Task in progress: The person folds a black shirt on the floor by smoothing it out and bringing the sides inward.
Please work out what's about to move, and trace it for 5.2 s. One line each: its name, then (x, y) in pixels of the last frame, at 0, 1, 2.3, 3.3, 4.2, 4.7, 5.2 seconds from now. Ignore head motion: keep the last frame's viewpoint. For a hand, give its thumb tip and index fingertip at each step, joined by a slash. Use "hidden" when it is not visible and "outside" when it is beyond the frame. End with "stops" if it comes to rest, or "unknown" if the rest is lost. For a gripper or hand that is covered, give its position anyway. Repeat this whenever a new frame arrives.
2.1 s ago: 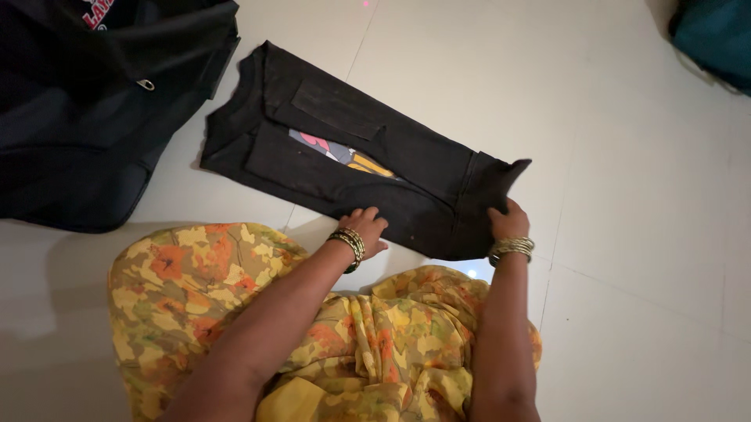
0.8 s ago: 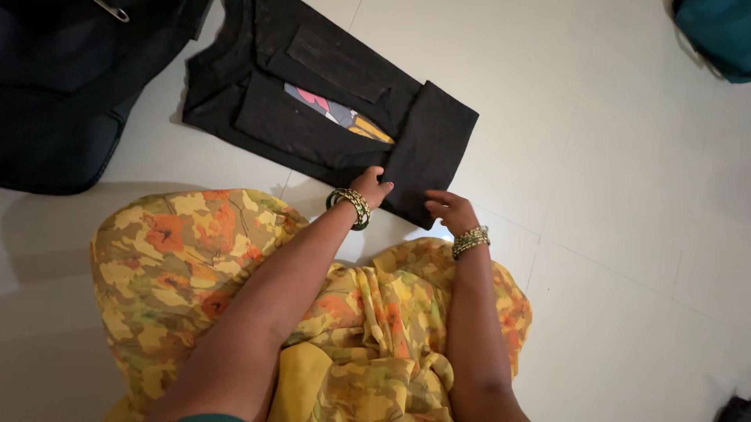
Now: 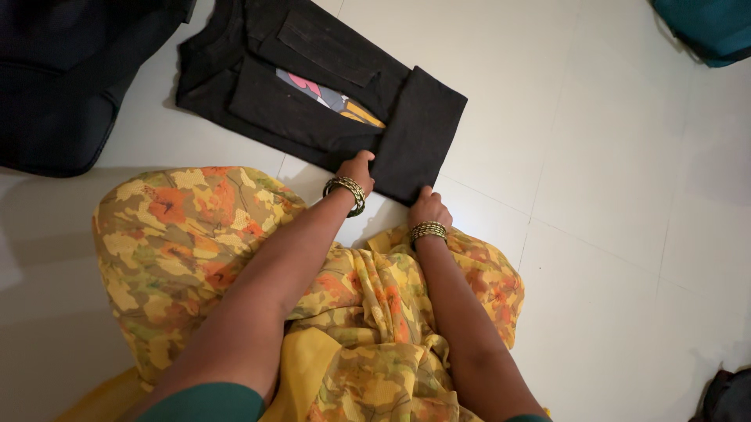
black shirt with a colorful print: (324, 91) (324, 91) (336, 99) (320, 98) (354, 98) (351, 106) (359, 111)
left hand: (373, 180)/(370, 156) (386, 205)/(390, 185) (416, 214)/(408, 190) (408, 166)/(403, 152) (397, 147)/(400, 147) (359, 181)/(353, 136) (330, 160)/(315, 146)
right hand: (422, 201)/(425, 195) (451, 181)/(447, 163) (461, 95)/(473, 75) (380, 225)/(380, 213) (427, 171)/(431, 158) (380, 193)/(399, 163) (382, 198)/(400, 173)

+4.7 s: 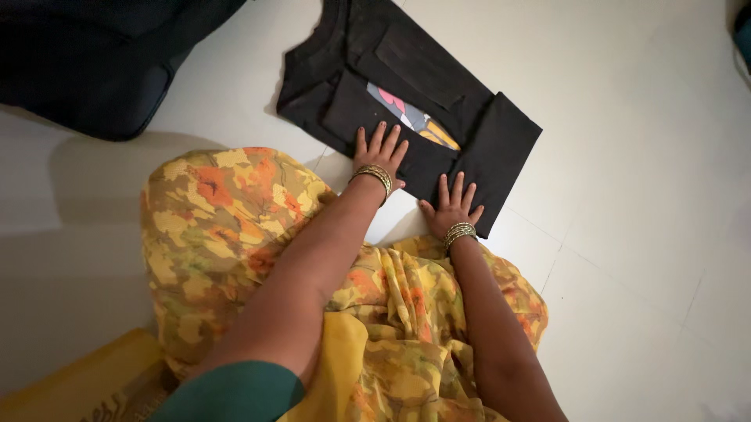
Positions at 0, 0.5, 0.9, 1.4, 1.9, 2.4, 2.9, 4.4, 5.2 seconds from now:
black shirt with a colorful print: (408, 109) (415, 116) (436, 117) (442, 115) (441, 114) (441, 110) (439, 109) (428, 106) (428, 106)
left hand: (402, 186)/(405, 140) (379, 161)/(364, 144) (348, 90)/(341, 74) (348, 75)/(352, 73) (355, 66)/(357, 68) (345, 71)/(347, 67) (351, 53)/(356, 53) (387, 50)/(384, 51) (367, 61)/(372, 53)
right hand: (420, 201)/(444, 174) (422, 207)/(444, 184) (381, 225)/(410, 179) (378, 240)/(409, 180) (378, 241)/(409, 180) (378, 239)/(408, 177) (377, 239)/(408, 177) (371, 237)/(402, 176) (404, 220)/(413, 179)

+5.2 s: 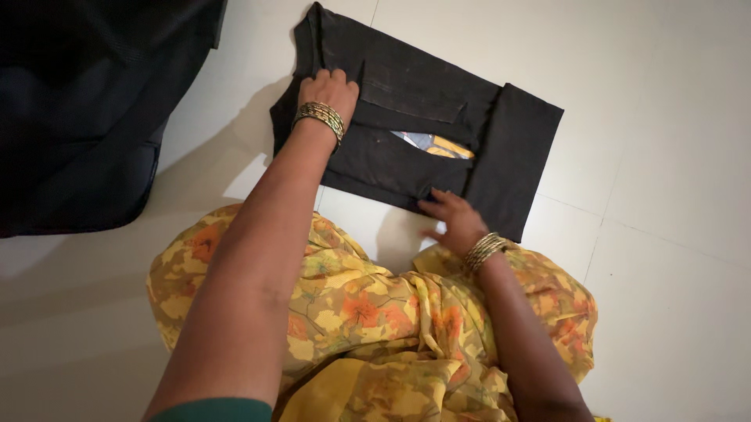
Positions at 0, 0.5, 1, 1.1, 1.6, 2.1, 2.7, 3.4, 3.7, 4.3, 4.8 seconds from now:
black shirt with a colorful print: (415, 127) (411, 123) (410, 129) (411, 130) (411, 136) (428, 146) (446, 136) (446, 142) (440, 143) (446, 131) (455, 125)
left hand: (341, 104)/(345, 94) (342, 100)/(350, 98) (342, 92)/(345, 97) (338, 98)/(341, 101) (323, 109)/(323, 109) (334, 152)/(333, 144) (344, 168)/(341, 145) (340, 164)/(343, 143) (335, 168)/(340, 141) (274, 105)/(269, 97) (296, 143)/(289, 134)
right hand: (424, 245)/(422, 201) (458, 148)/(459, 132) (468, 147)/(468, 146) (463, 154)/(461, 152) (466, 166)/(466, 155) (456, 186)/(457, 175) (447, 164)/(448, 145) (426, 179)/(424, 184) (423, 176)/(429, 177) (460, 152)/(467, 141) (466, 146)/(461, 136)

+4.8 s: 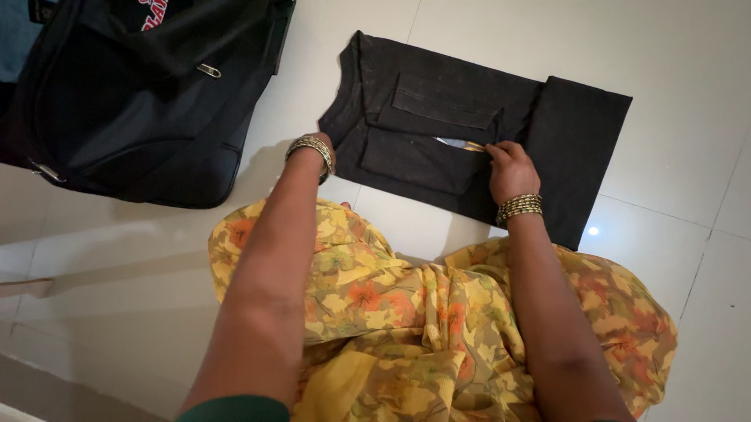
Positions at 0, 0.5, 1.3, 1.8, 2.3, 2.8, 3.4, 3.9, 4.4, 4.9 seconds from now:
black shirt with a colorful print: (467, 138) (471, 136) (471, 138) (474, 144) (444, 179) (444, 179) (444, 179) (444, 179) (444, 179) (439, 183)
left hand: (330, 169)/(325, 161) (328, 165)/(320, 158) (345, 130)/(348, 127) (401, 180)/(416, 150) (380, 205)/(388, 171) (419, 220)/(412, 203) (394, 246)/(393, 223) (420, 264)/(423, 224) (427, 269)/(435, 226) (431, 258)/(430, 234)
right hand: (495, 156)/(489, 146) (480, 166)/(487, 156) (461, 173)/(463, 160) (444, 202)/(451, 168) (437, 241)/(448, 204) (444, 274)/(457, 230) (436, 287)/(450, 236) (448, 286)/(446, 251) (554, 211)/(587, 209) (560, 214)/(567, 222)

